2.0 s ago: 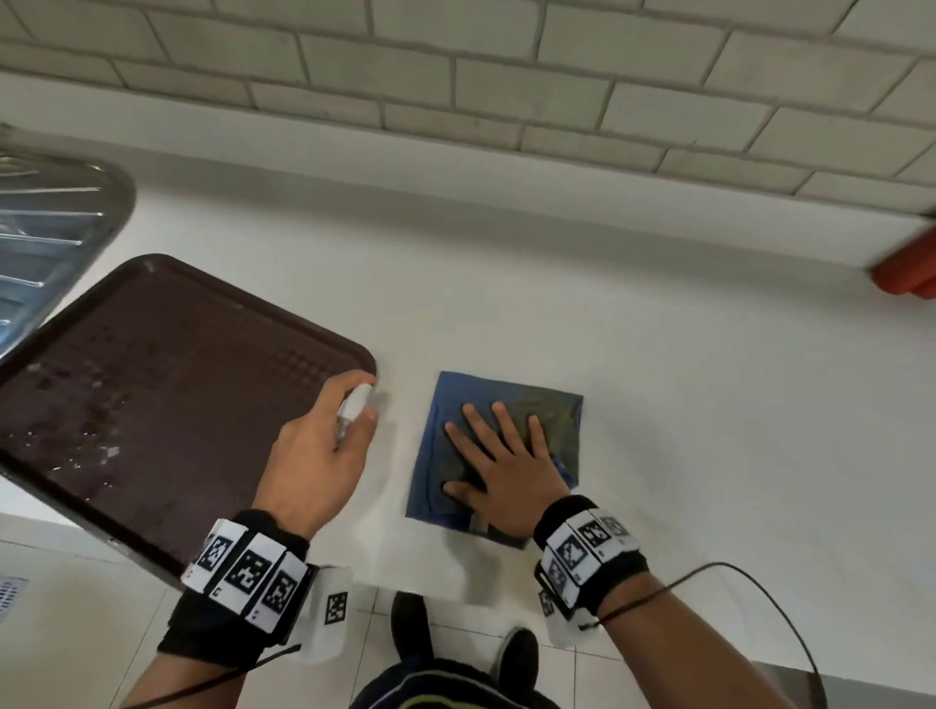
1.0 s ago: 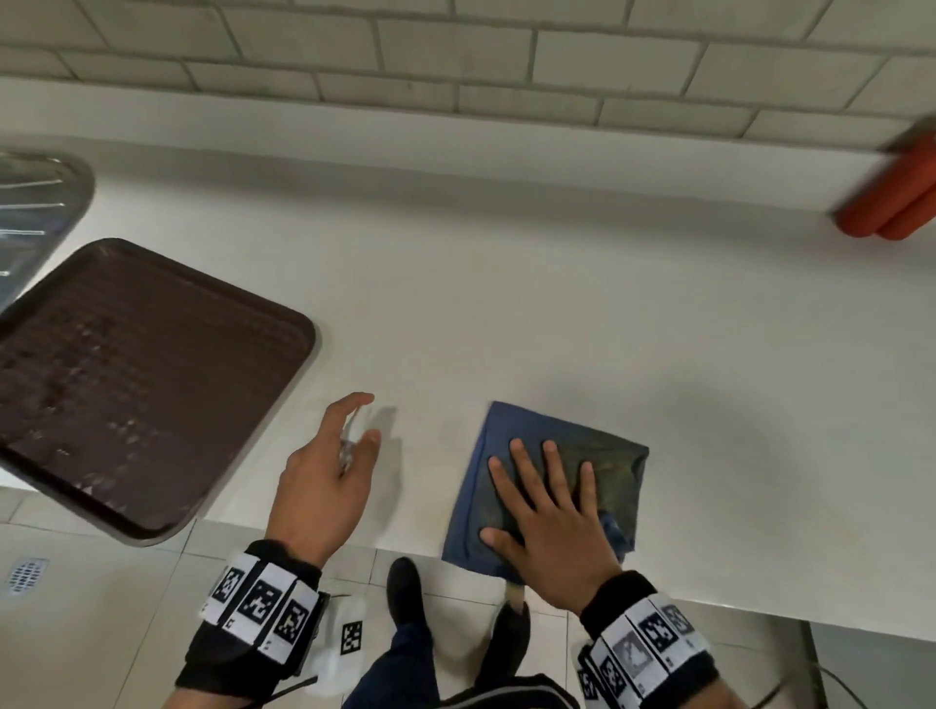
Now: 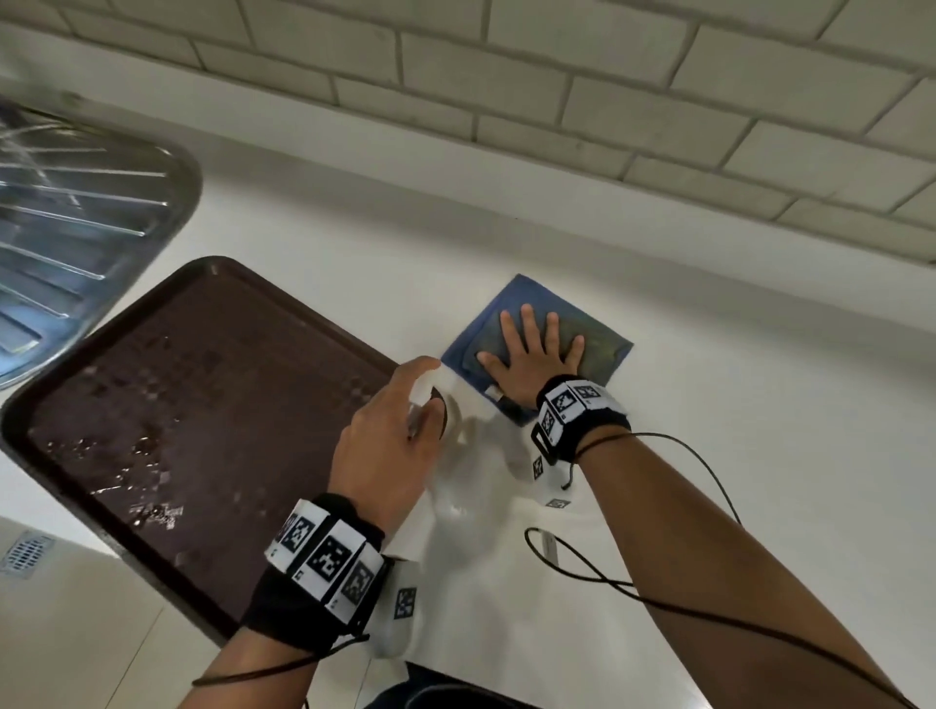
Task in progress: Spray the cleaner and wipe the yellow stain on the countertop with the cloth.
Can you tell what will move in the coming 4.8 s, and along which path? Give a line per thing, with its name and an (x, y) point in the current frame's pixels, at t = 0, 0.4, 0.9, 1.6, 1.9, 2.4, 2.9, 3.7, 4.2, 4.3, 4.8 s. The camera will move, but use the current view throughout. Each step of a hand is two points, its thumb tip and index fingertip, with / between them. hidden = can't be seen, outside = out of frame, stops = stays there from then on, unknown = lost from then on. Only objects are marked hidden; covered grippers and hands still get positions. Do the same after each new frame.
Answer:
blue cloth: (537, 348) (534, 490) (531, 447) (798, 676) (775, 686) (631, 551) (563, 376) (750, 609) outside outside (915, 563)
small clear spray bottle: (420, 406) (407, 422) (373, 475) (590, 609) (599, 604) (478, 429) (468, 336) (751, 345) (903, 480) (913, 484) (766, 406)
left hand: (437, 399)/(441, 358) (428, 416)/(430, 376) (400, 468)/(398, 419) (614, 604)/(624, 552) (621, 598)/(635, 547) (496, 431)/(497, 386) (482, 330)/(482, 305) (768, 350)/(774, 327) (929, 491)/outside outside (791, 411)/(804, 374)
right hand: (479, 355)/(503, 315) (476, 521)/(487, 463) (472, 476)/(481, 414) (723, 671)/(739, 596) (702, 697)/(705, 608) (573, 568)/(584, 524) (505, 384)/(522, 338) (689, 612)/(699, 560) outside outside (845, 537)/(865, 495)

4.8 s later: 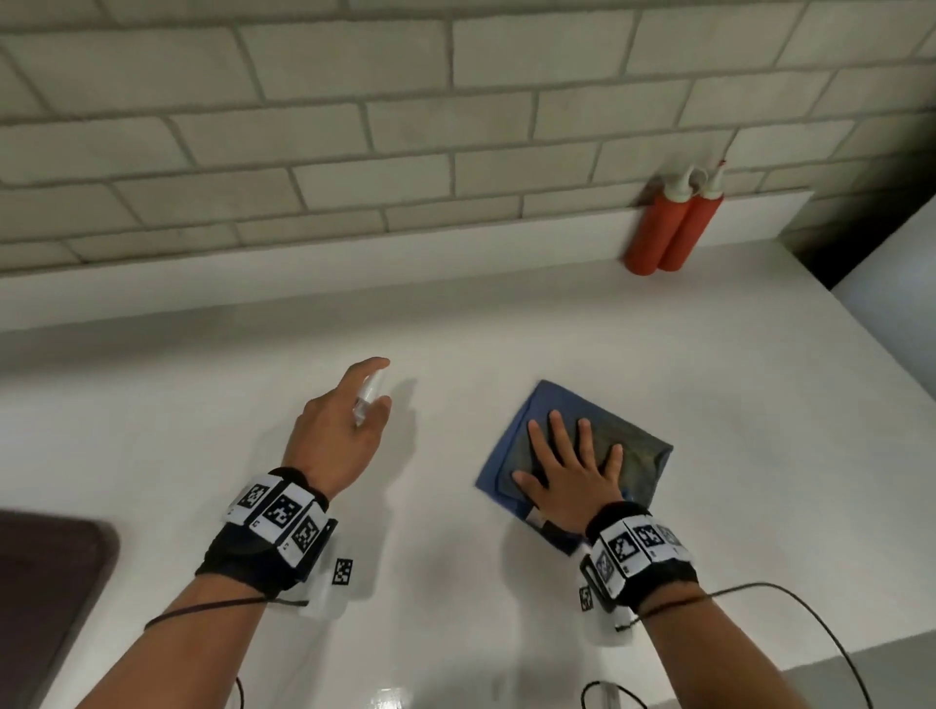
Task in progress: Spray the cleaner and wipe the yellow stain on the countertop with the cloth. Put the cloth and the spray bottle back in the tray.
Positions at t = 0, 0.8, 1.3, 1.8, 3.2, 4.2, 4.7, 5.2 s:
blue cloth: (573, 462) (415, 403) (420, 433) (386, 536) (301, 698) outside outside outside
small clear spray bottle: (364, 401) (153, 422) (151, 443) (30, 630) outside outside outside outside
left hand: (385, 395)/(388, 359) (171, 408)/(170, 373) (168, 431)/(173, 390) (62, 618)/(66, 559) outside outside outside outside
right hand: (516, 469)/(533, 423) (342, 430)/(360, 384) (340, 459)/(362, 410) (297, 596)/(315, 518) outside/(221, 702) outside outside outside

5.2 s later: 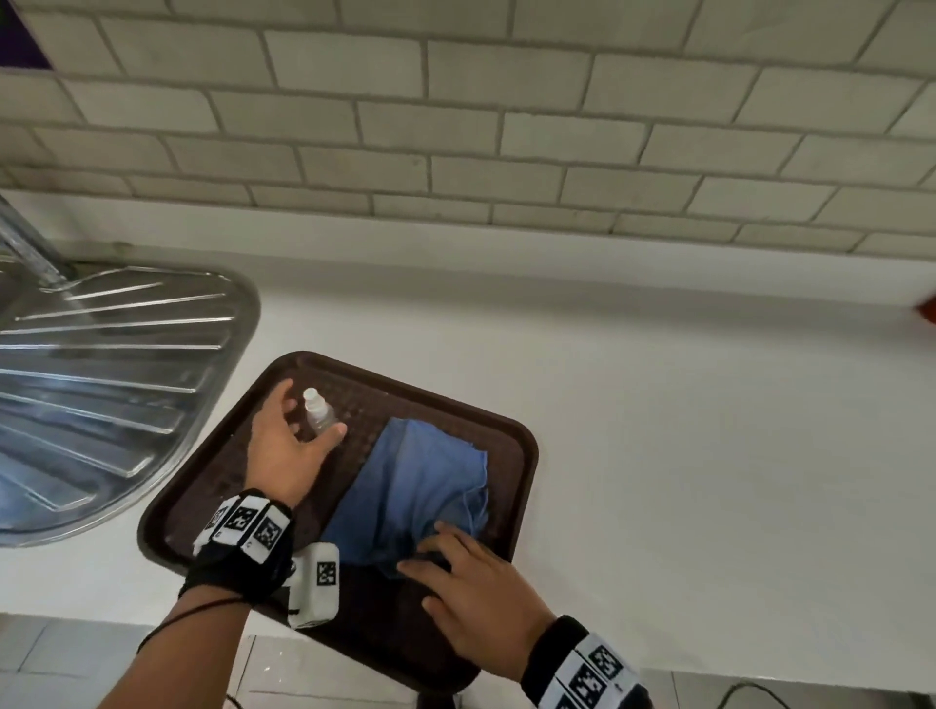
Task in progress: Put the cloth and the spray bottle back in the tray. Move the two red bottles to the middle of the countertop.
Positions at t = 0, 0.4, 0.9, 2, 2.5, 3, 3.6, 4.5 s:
blue cloth: (411, 493) (412, 460) stops
red squeeze bottle: (929, 308) (929, 308) (929, 308) (929, 308) (929, 308) (929, 308) outside outside
left hand: (345, 431)/(295, 386) (458, 506)/(429, 467) unknown
right hand: (428, 597)/(400, 554) (603, 629)/(573, 602) unknown

